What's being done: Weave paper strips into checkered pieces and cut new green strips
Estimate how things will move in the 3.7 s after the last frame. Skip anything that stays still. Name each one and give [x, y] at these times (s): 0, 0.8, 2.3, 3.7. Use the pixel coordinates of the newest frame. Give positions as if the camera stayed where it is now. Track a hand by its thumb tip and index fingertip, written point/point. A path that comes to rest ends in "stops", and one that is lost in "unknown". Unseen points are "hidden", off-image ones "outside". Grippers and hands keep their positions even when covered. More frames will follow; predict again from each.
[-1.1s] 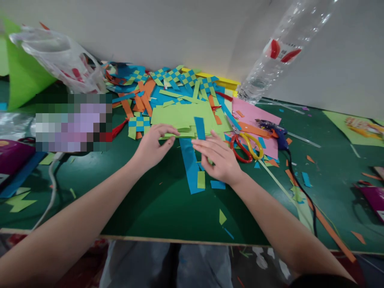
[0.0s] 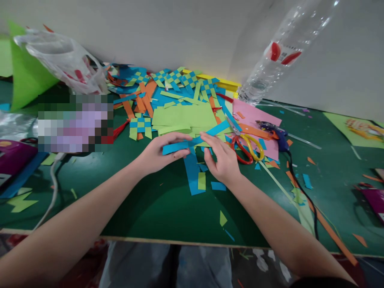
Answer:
long blue paper strip: [197, 141] [191, 125] [218, 111] [218, 111]
green paper strip: hidden [180, 136] [175, 137] [178, 177]
left hand: [191, 153]/[192, 140] [164, 123]/[165, 116] [169, 135]/[172, 130] [190, 160]/[193, 160]
right hand: [207, 151]/[198, 136] [209, 141]/[207, 142] [185, 166]/[183, 148] [215, 148]/[211, 144]

